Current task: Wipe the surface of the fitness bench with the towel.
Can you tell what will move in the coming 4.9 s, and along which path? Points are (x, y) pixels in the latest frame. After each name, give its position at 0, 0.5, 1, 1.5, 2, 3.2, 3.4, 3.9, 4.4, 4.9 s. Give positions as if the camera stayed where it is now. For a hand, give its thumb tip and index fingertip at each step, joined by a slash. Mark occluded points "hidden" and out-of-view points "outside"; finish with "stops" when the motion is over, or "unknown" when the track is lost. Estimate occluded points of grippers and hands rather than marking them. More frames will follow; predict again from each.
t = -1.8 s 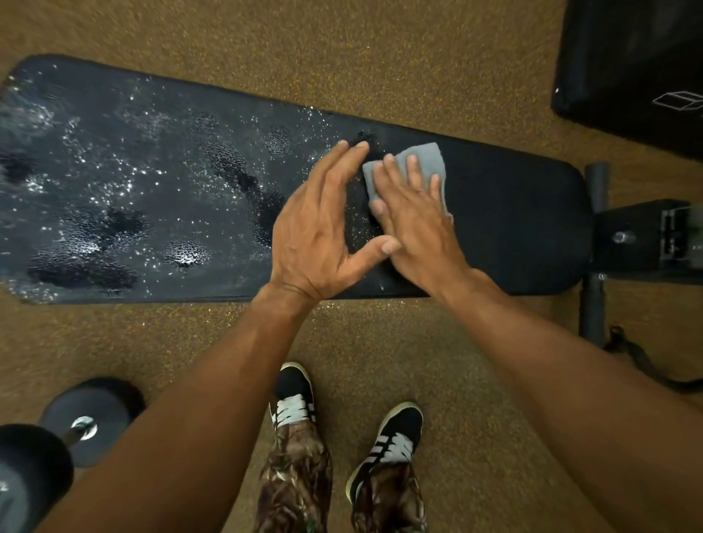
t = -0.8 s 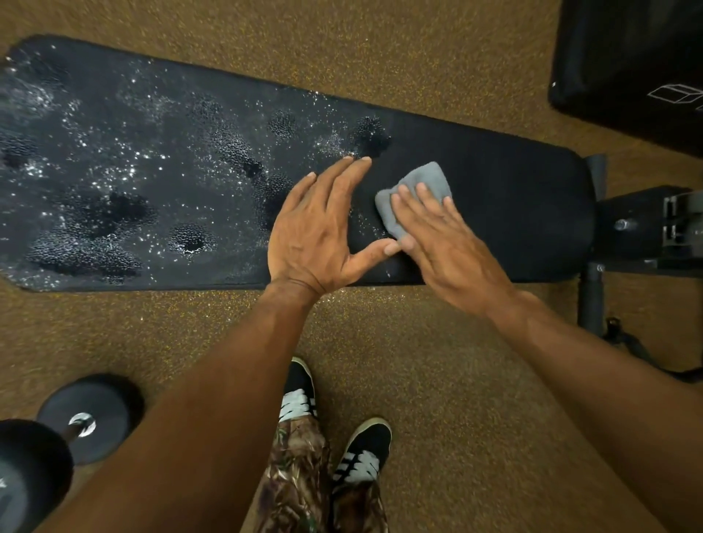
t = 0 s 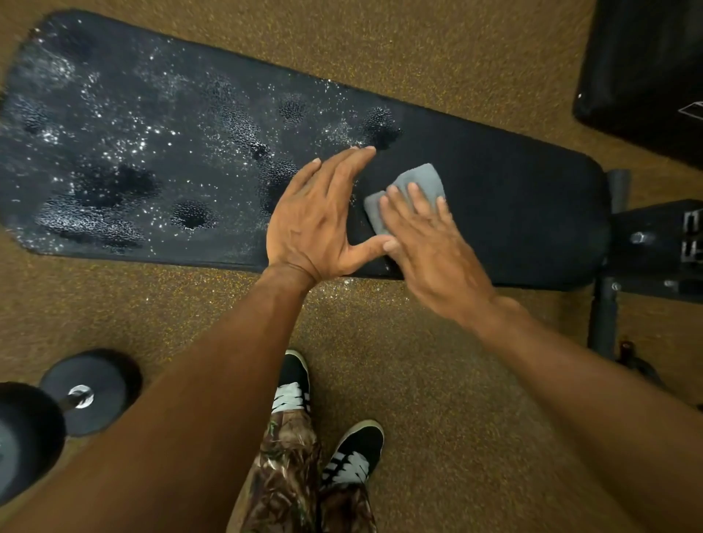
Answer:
gray towel: (406, 203) (399, 230) (414, 246) (402, 239) (405, 216) (378, 168) (389, 193) (414, 193) (384, 174) (369, 184)
left hand: (401, 230)/(362, 146) (395, 226)/(363, 149) (379, 205)/(361, 148) (384, 210)/(361, 147) (392, 219)/(356, 145) (384, 206)/(339, 132) (387, 206)/(339, 132) (362, 133)/(369, 109) (355, 124)/(356, 125) (376, 129)/(368, 146)
right hand: (389, 237)/(387, 197) (377, 282)/(365, 242) (415, 289)/(398, 250) (370, 284)/(363, 240) (381, 248)/(382, 210) (346, 201)/(353, 166) (379, 222)/(373, 183) (455, 137)/(410, 140) (410, 162)/(420, 148) (400, 166)/(387, 146)

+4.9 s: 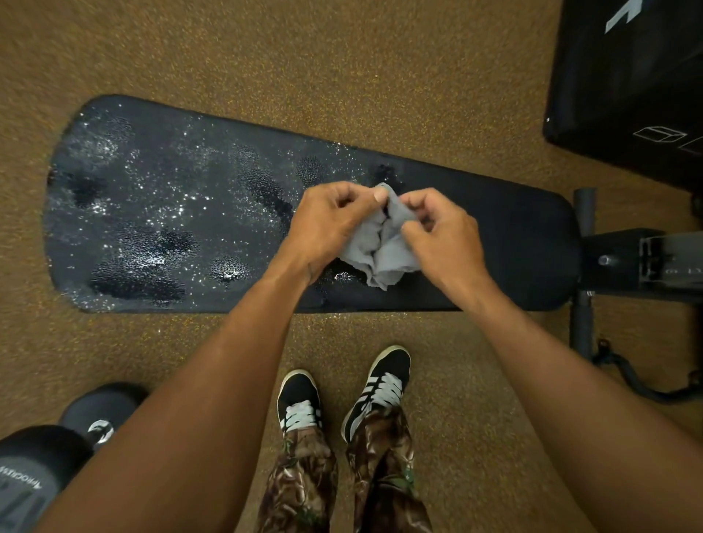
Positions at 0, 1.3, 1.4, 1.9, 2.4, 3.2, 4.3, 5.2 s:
gray towel: (382, 238) (412, 222) (416, 219) (411, 222) (453, 172) (399, 180) (363, 155) (390, 175)
left hand: (388, 197)/(380, 207) (404, 182)/(384, 194) (428, 205)/(421, 208) (396, 160)/(397, 187) (367, 156)/(359, 153) (347, 209)/(338, 202) (387, 216)/(338, 194) (385, 214)/(339, 188)
right hand: (408, 222)/(396, 206) (431, 179)/(427, 189) (424, 179)/(406, 189) (444, 182)/(399, 186) (459, 156)/(455, 148) (403, 212)/(386, 168) (379, 170)/(348, 124) (406, 198)/(371, 162)

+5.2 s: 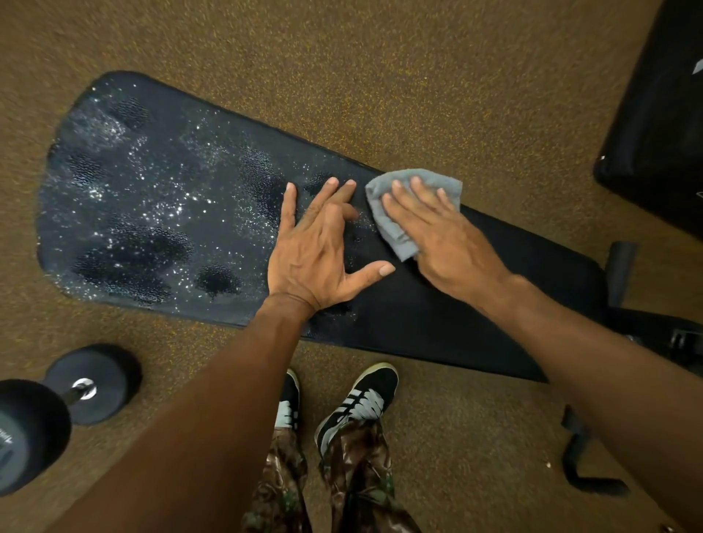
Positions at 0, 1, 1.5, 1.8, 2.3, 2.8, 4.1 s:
gray towel: (410, 209) (397, 224) (398, 238) (382, 253) (367, 254) (345, 289) (318, 325)
left hand: (393, 259)/(351, 215) (391, 258)/(349, 195) (387, 259)/(340, 181) (368, 243)/(333, 176) (304, 249)/(293, 192) (317, 266)/(297, 206) (291, 252)/(296, 206)
right hand: (422, 238)/(393, 191) (378, 258)/(369, 212) (403, 263)/(385, 220) (393, 283)/(366, 239) (368, 283)/(353, 233) (340, 325)/(324, 272) (294, 355)/(302, 307)

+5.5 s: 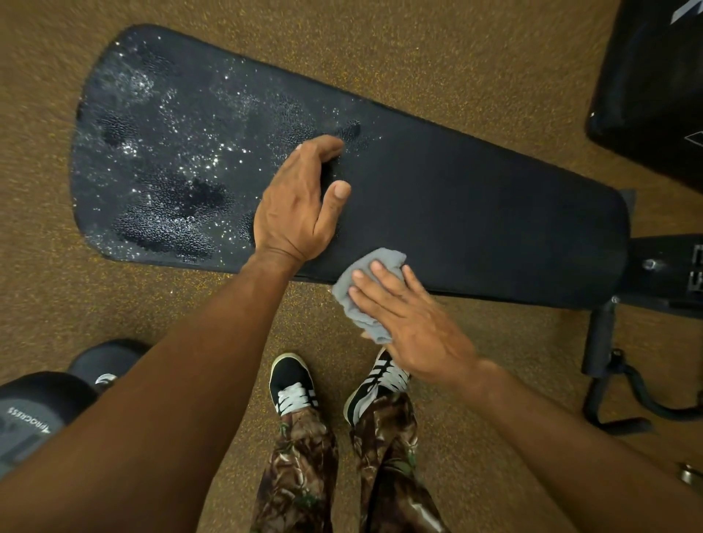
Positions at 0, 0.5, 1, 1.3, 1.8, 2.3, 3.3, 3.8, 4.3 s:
gray towel: (371, 293) (380, 277) (390, 250) (368, 245) (314, 232) (303, 222) (298, 220) (311, 212) (330, 206)
left hand: (345, 172)/(333, 143) (338, 167)/(332, 142) (346, 153)/(353, 157) (349, 222)/(349, 208) (323, 197)/(287, 152) (350, 222)/(319, 198) (334, 224)/(310, 192) (343, 212)/(326, 181) (347, 223)/(340, 181)
right hand: (373, 326)/(355, 281) (369, 306)/(366, 261) (419, 210)/(379, 221) (377, 222)/(375, 208) (398, 207)/(414, 187) (367, 185)/(372, 146) (376, 205)/(391, 148) (377, 206)/(391, 161) (381, 208)/(395, 178)

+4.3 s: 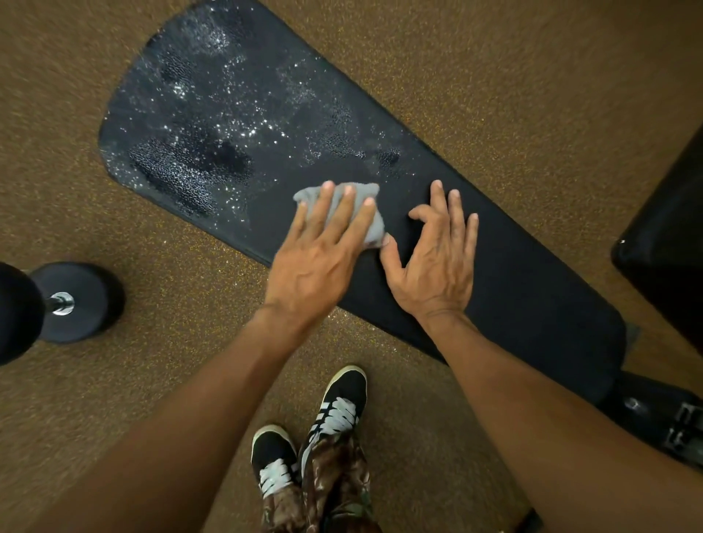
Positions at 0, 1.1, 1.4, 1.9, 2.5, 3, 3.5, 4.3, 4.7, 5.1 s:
gray towel: (341, 217) (353, 172) (342, 171) (364, 152) (377, 158) (376, 143) (381, 132) (390, 158) (412, 153) (413, 148)
left hand: (351, 239)/(359, 198) (380, 185)/(380, 145) (344, 184)/(356, 145) (365, 162)/(378, 132) (383, 180)/(391, 151) (376, 161)/(388, 135) (386, 143)/(395, 116) (385, 177)/(404, 158) (403, 166)/(417, 153) (415, 168)/(424, 155)
right hand: (388, 239)/(412, 217) (389, 238)/(413, 210) (387, 237)/(413, 209) (388, 238)/(412, 211) (384, 239)/(417, 201) stops

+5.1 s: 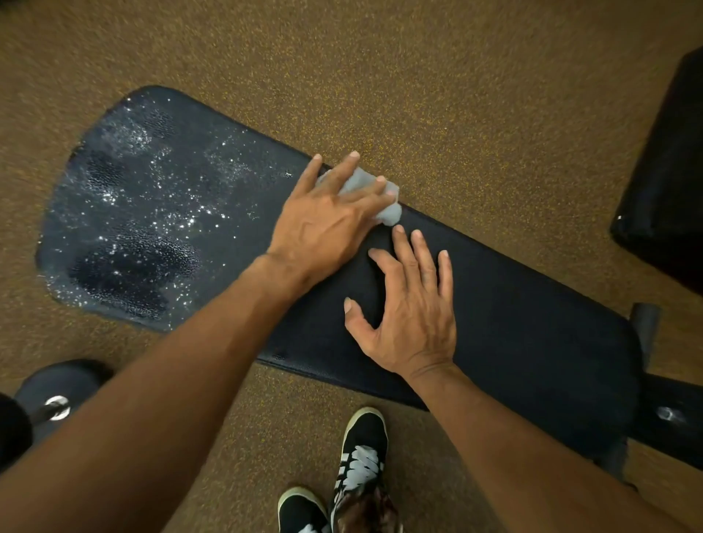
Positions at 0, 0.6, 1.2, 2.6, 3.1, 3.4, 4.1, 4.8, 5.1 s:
gray towel: (362, 197) (357, 147) (304, 190) (295, 135) (252, 158) (249, 158) (235, 158) (264, 158) (257, 192)
left hand: (368, 218)/(377, 200) (345, 146)/(350, 159) (283, 157)/(311, 159) (224, 198)/(219, 177) (200, 210)/(181, 181) (204, 211)/(183, 179) (185, 210)/(179, 179) (176, 210)/(173, 178) (175, 211)/(172, 178)
right hand: (352, 300)/(377, 252) (352, 299)/(377, 250) (352, 298)/(379, 251) (306, 148)/(287, 126) (239, 207)/(229, 150) (248, 201)/(222, 155) (215, 205)/(215, 151) (261, 184)/(256, 135) (272, 228)/(234, 183)

